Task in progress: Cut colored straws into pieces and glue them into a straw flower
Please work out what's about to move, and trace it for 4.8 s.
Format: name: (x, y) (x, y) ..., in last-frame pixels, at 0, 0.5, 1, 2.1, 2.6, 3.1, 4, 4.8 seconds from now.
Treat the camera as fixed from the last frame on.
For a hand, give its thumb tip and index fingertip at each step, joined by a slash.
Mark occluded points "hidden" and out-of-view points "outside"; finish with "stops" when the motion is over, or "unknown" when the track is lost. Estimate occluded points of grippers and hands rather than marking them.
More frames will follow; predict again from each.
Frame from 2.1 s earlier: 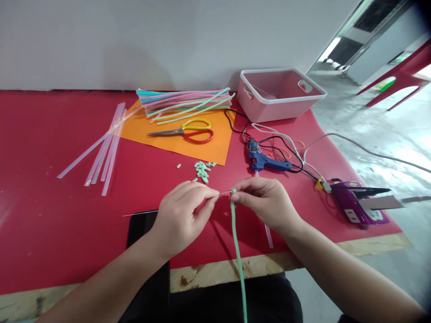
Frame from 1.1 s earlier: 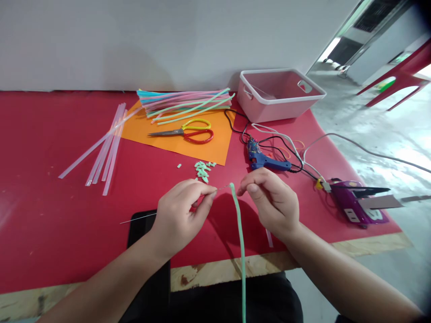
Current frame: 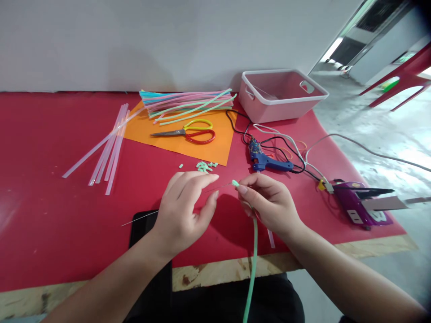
light green pipe cleaner: (255, 247) (265, 256) (286, 265) (327, 227) (311, 258) (299, 270) (235, 251) (342, 144)
thin metal wire: (148, 215) (131, 228) hidden (245, 258) (259, 269) (287, 287) (237, 181) (258, 253)
left hand: (213, 195)/(218, 179) (218, 194)/(223, 191) (223, 194)/(229, 196) (258, 157)/(259, 168) (268, 166)/(270, 178) (275, 170)/(281, 181) (231, 160)/(225, 165) (233, 187)/(233, 188)
right hand: (239, 189)/(241, 194) (239, 202)/(239, 206) (248, 203)/(244, 207) (276, 167)/(275, 173) (275, 184)/(275, 188) (264, 188)/(257, 186) (243, 192)/(237, 186) (240, 178)/(243, 178)

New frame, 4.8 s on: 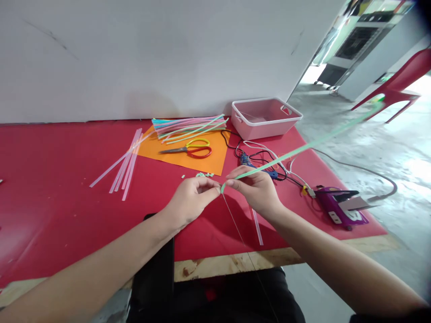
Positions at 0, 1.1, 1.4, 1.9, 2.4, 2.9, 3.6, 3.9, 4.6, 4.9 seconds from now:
light green pipe cleaner: (290, 154) (228, 179) (211, 181) (227, 194) (214, 171) (215, 181) (203, 175) (215, 175) (207, 178) (221, 166)
thin metal wire: (241, 238) (296, 221) (317, 214) (242, 223) (230, 198) (219, 177) (265, 204) (223, 183) (238, 192) (242, 201)
left hand: (222, 188)/(223, 190) (209, 170)/(209, 174) (211, 169)/(211, 173) (215, 183)/(216, 183) (207, 168)/(210, 171) (211, 170)/(212, 169) (200, 160)/(201, 163) (205, 169)/(206, 168) (205, 166)/(205, 164) (206, 170)/(207, 170)
right hand: (226, 181)/(229, 181) (222, 202)/(220, 185) (219, 197)/(210, 187) (231, 201)/(226, 203) (220, 179)/(214, 180) (222, 193)/(213, 194) (209, 195)/(200, 186) (229, 182)/(218, 180) (211, 206)/(205, 212) (240, 156)/(230, 156)

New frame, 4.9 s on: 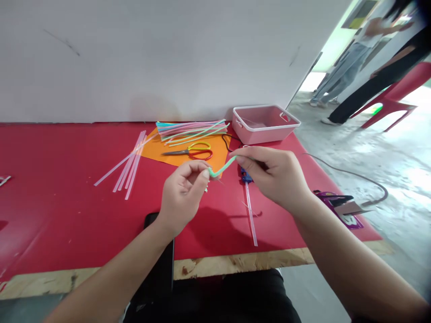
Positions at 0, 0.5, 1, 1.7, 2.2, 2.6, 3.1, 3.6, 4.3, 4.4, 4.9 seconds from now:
light green pipe cleaner: (222, 169) (211, 179) (222, 171) (221, 181) (218, 175) (218, 173) (223, 189) (238, 203) (251, 227) (249, 227) (244, 227)
thin metal wire: (241, 201) (262, 213) (265, 222) (230, 193) (216, 217) hidden hidden hidden (200, 225) hidden hidden
left hand: (208, 172)/(209, 172) (207, 164)/(209, 169) (207, 172)/(212, 172) (206, 172)/(206, 172) (208, 169)/(212, 172) (215, 173)/(208, 172) (221, 185)/(216, 188) (222, 188)/(220, 194) (223, 188)/(219, 194) stops
right hand: (240, 160)/(231, 159) (212, 205)/(210, 213) (234, 163)/(233, 171) (234, 187)/(231, 193) (229, 176)/(227, 176) (227, 172)/(226, 173) (220, 182)/(219, 181) (223, 182)/(222, 186) (222, 182)/(221, 187) stops

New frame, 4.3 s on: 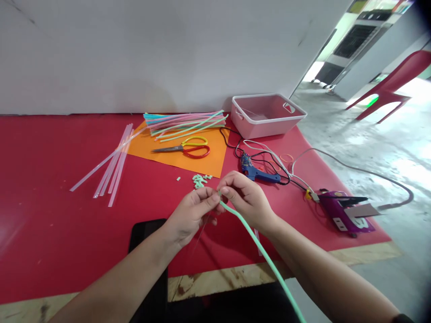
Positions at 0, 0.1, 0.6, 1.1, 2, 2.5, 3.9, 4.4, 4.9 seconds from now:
light green pipe cleaner: (259, 245) (257, 244) (252, 245) (255, 239) (167, 173) (148, 182) (170, 171) (183, 172) (184, 173)
thin metal wire: (197, 242) hidden hidden hidden hidden hidden (199, 182) (211, 186) (213, 185)
blue hot glue gun: (252, 170) (252, 170) (252, 170) (252, 170) (252, 170) (252, 170) (267, 169) (263, 191) (261, 192)
left hand: (224, 195)/(218, 201) (224, 194)/(217, 200) (226, 198)/(216, 203) (225, 196)/(218, 204) (225, 197)/(222, 204) (224, 197)/(219, 205) (205, 186)/(199, 190) (213, 190)/(209, 194) (215, 191)/(209, 194)
right hand: (222, 188)/(221, 193) (223, 188)/(223, 193) (224, 191)/(223, 197) (227, 185)/(222, 194) (219, 189)/(223, 192) (224, 187)/(226, 192) (260, 181)/(259, 177) (258, 198)/(256, 196) (256, 200)/(256, 201)

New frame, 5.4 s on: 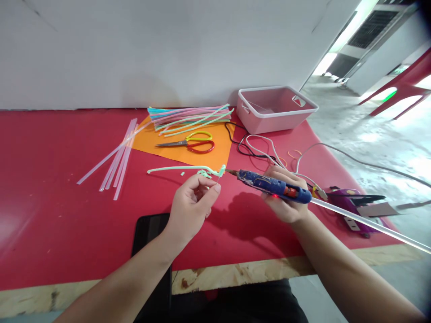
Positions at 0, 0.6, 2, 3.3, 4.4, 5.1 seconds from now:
light green pipe cleaner: (189, 167) (192, 167) (274, 172) (207, 154) (137, 249) (242, 202)
thin metal wire: (218, 180) (219, 181) (231, 171) (221, 189) hidden (206, 184)
blue hot glue gun: (273, 186) (276, 181) hidden (408, 258) (309, 234) (311, 230)
left hand: (220, 186)/(213, 190) (220, 185)/(216, 190) (214, 182)/(217, 186) (231, 210)/(206, 211) (203, 192)/(198, 199) (202, 192)/(197, 194)

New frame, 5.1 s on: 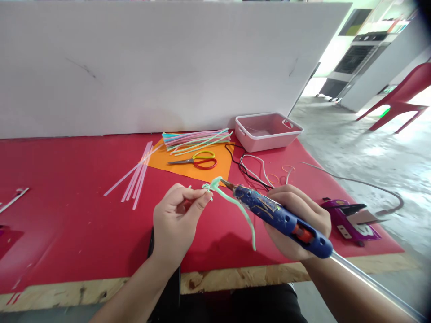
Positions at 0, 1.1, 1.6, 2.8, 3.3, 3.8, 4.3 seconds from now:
light green pipe cleaner: (236, 203) (228, 195) (226, 192) (248, 219) (235, 200) (225, 203) (227, 213)
thin metal wire: (210, 190) (211, 193) (213, 194) (205, 185) (220, 193) hidden hidden
blue hot glue gun: (279, 218) (283, 229) (281, 227) (253, 188) (251, 191) stops
left hand: (208, 196)/(204, 197) (211, 198)/(204, 200) (212, 200)/(206, 204) (206, 192)/(201, 194) (217, 203)/(214, 200) (215, 203)/(214, 201) (216, 211)/(215, 211)
right hand: (266, 220)/(267, 213) (272, 223)/(267, 213) (268, 224)/(266, 213) (271, 191)/(254, 182) (233, 206)/(230, 212) (229, 212)/(227, 224) (234, 226)/(226, 231)

